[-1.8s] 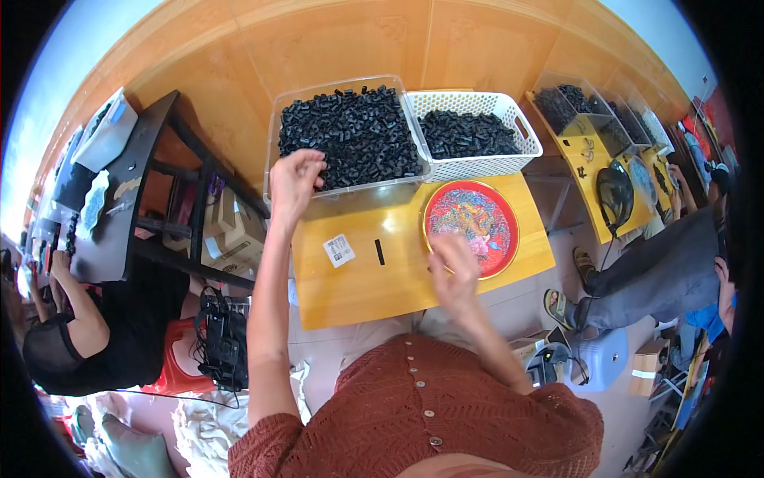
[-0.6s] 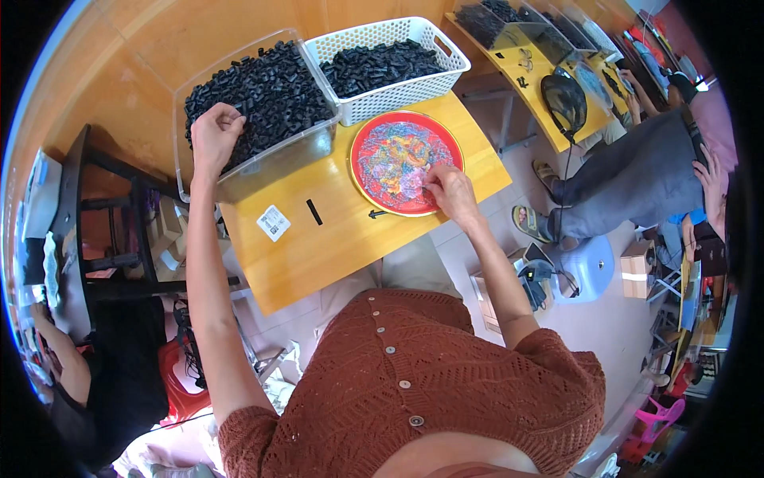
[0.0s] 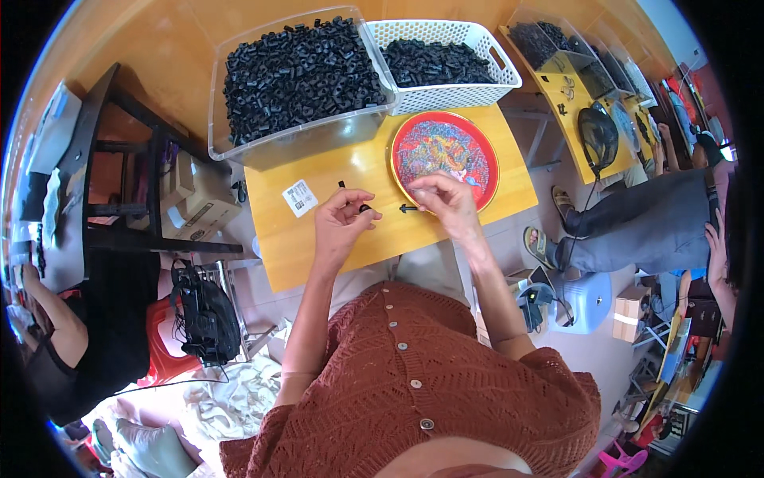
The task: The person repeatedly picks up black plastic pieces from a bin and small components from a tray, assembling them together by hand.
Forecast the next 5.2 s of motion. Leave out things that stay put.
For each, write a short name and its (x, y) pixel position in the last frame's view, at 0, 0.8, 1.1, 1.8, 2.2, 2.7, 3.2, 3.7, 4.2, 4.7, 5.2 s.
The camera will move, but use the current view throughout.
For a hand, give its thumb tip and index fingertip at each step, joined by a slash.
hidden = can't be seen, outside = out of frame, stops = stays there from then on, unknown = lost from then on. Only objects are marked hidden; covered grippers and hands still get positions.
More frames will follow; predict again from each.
small black plastic piece: (364, 209) (383, 213) (383, 213) (360, 211) (364, 210) (361, 210) (353, 202) (356, 207) (358, 209) (361, 211) (365, 214)
small black plastic piece: hidden hidden hidden hidden hidden hidden (359, 168) (358, 202) (360, 204) (362, 208) (367, 211)
tiny metal spring: (409, 186) (389, 211) (386, 211) hidden hidden hidden hidden hidden hidden hidden hidden
left hand: (372, 211)/(372, 202) (389, 217)/(384, 207) (388, 217)/(384, 210) (362, 216)/(357, 208) (366, 216)/(360, 210) (364, 215)/(360, 209) (354, 208)/(353, 198) (357, 213)/(356, 204) (360, 214)/(360, 206) (363, 218)/(363, 210) (368, 220)/(367, 217)
right hand: (420, 194)/(413, 187) (393, 209)/(397, 208) (388, 214)/(394, 209) (406, 92)/(405, 87) (314, 102)/(304, 102) (301, 111)/(299, 108) (363, 167)/(354, 163) (364, 203)/(360, 198) (367, 203)/(362, 198) (370, 206)/(369, 202) (377, 210)/(375, 207)

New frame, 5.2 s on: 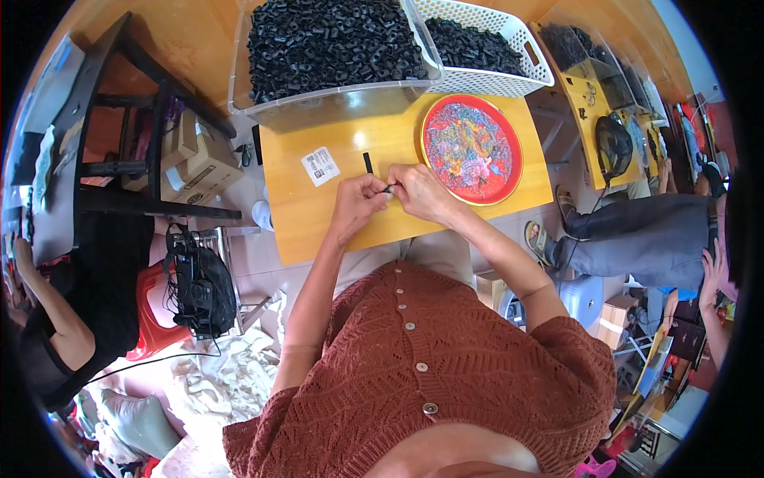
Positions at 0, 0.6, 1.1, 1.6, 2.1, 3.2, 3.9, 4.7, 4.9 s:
small black plastic piece: (387, 190) (386, 189) (384, 184) hidden hidden (367, 171) (359, 168) (476, 58) hidden
small black plastic piece: (389, 186) (390, 186) (388, 181) hidden hidden (368, 170) (361, 167) (476, 56) hidden
left hand: (389, 196)/(387, 192) (386, 194)/(387, 189) (386, 189)/(386, 186) (377, 181)/(378, 179) (372, 172)/(376, 173) (366, 173)/(374, 177) (357, 169)/(363, 173) (356, 167)/(366, 164) (362, 173)/(367, 168)
right hand: (400, 186)/(398, 183) (401, 188)/(400, 185) (399, 182)/(397, 178) (384, 186)/(383, 177) (378, 181)/(378, 170) (371, 179)/(368, 161) (367, 176)/(363, 160) (472, 67)/(483, 40) (473, 66)/(479, 39)

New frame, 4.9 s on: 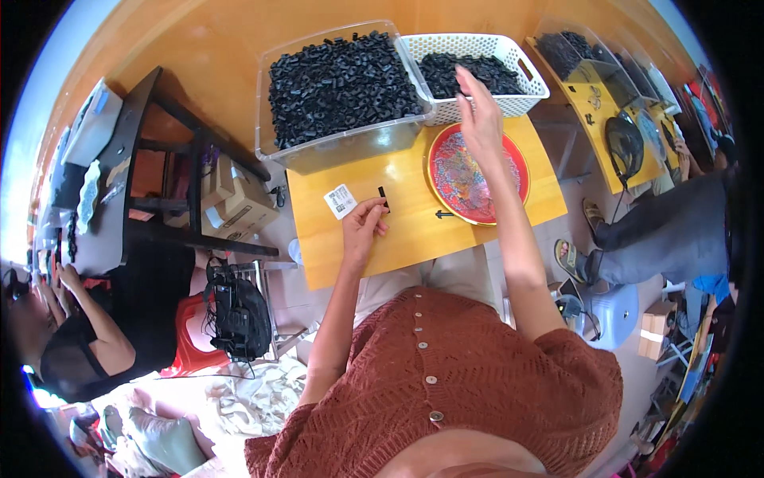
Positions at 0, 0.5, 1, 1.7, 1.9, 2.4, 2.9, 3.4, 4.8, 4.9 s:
small black plastic piece: hidden hidden hidden hidden (383, 197) (386, 217) (388, 218) (389, 217) (398, 221) (397, 221)
tiny metal spring: hidden hidden hidden hidden hidden hidden (487, 180) (416, 213) hidden hidden
left hand: (379, 207)/(384, 201) (297, 118)/(301, 110) (314, 121)/(310, 112) (326, 121)/(332, 111) (380, 201)/(383, 192) (387, 222)/(389, 214) (388, 224)/(390, 215) (390, 222)/(390, 212) (400, 227)/(398, 219) (400, 227)/(398, 219)
right hand: (460, 95)/(461, 69) (510, 207)/(508, 200) (505, 207)/(501, 198) (498, 188)/(497, 184) (491, 185)/(487, 177) (493, 183)/(492, 182) (493, 183)/(490, 178) (423, 213)/(420, 209) (355, 105)/(350, 104) (354, 106)/(350, 106)

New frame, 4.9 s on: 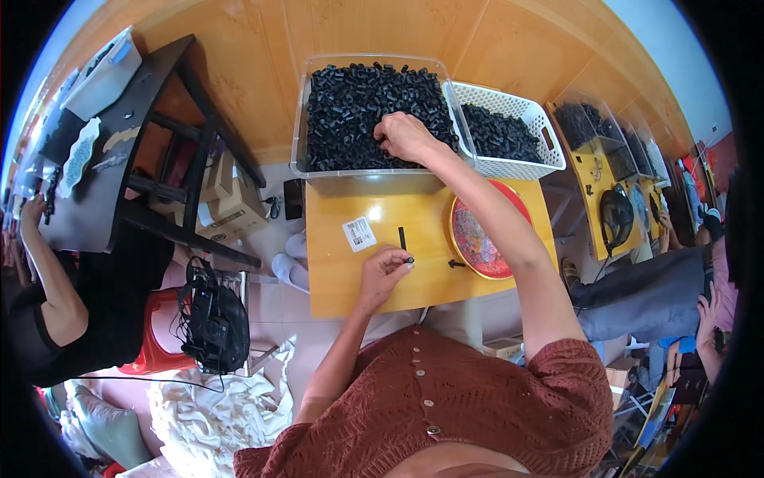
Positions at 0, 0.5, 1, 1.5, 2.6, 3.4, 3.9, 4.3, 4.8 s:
small black plastic piece: hidden hidden (456, 145) (416, 254) (410, 258) (410, 259) (410, 260) (409, 256) hidden
right hand: (389, 139)/(384, 137) (380, 136)/(379, 132) (460, 142)/(451, 136) (422, 254)/(415, 247) (418, 257)/(418, 254) (419, 259)/(418, 256) (418, 260)/(417, 257) (417, 269)/(416, 259) (414, 267)/(414, 260)

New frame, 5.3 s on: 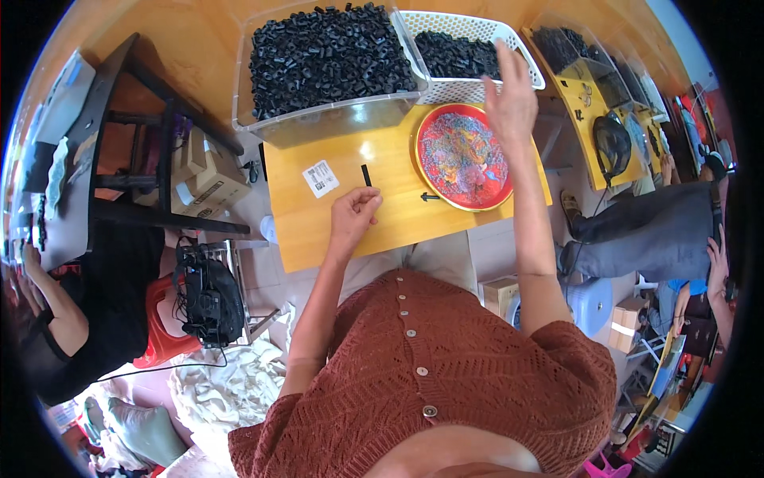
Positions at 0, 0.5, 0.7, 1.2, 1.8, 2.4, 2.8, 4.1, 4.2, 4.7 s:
tiny metal spring: hidden hidden hidden hidden hidden (474, 176) (371, 193) hidden hidden hidden
left hand: (379, 198)/(378, 194) (299, 116)/(303, 108) (286, 92)/(283, 87) (287, 106)/(285, 103) (285, 76)/(283, 72) (363, 196)/(362, 187) (372, 201)/(370, 194) stops
right hand: (487, 81)/(494, 54) (442, 197)/(440, 187) (441, 206)/(439, 197) (465, 200)/(463, 192) (480, 196)/(482, 191) (480, 180)/(481, 176) (379, 194)/(380, 189) (374, 151)/(378, 146) (355, 107)/(358, 104) (326, 94)/(323, 92)

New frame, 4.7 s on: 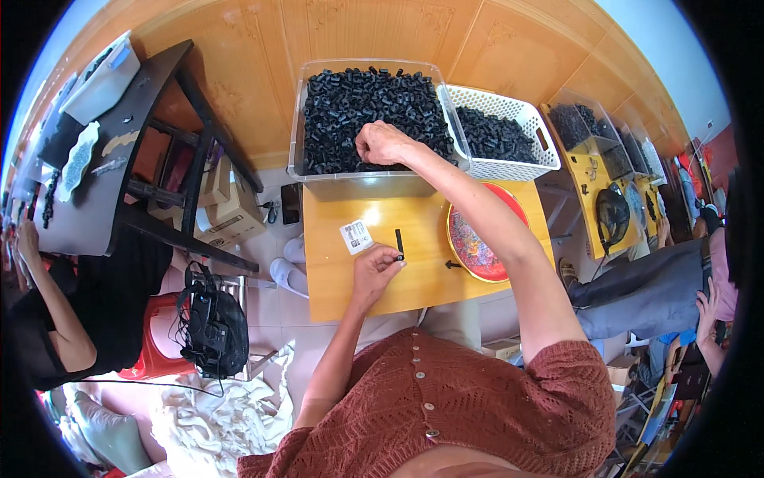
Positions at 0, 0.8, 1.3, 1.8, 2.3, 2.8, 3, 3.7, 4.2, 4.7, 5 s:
small black plastic piece: hidden (386, 138) (412, 257) (408, 253) (406, 253) (405, 256) (405, 257) (403, 258) (402, 257) (399, 256) hidden
right hand: (369, 157)/(366, 154) (393, 139)/(384, 136) (416, 255)/(411, 252) (412, 256)/(408, 250) (412, 256)/(410, 249) (411, 257)/(410, 252) (414, 257)/(412, 253) (409, 258)/(410, 255) (408, 256)/(410, 254) (406, 261)/(408, 257) (403, 267)/(404, 257)

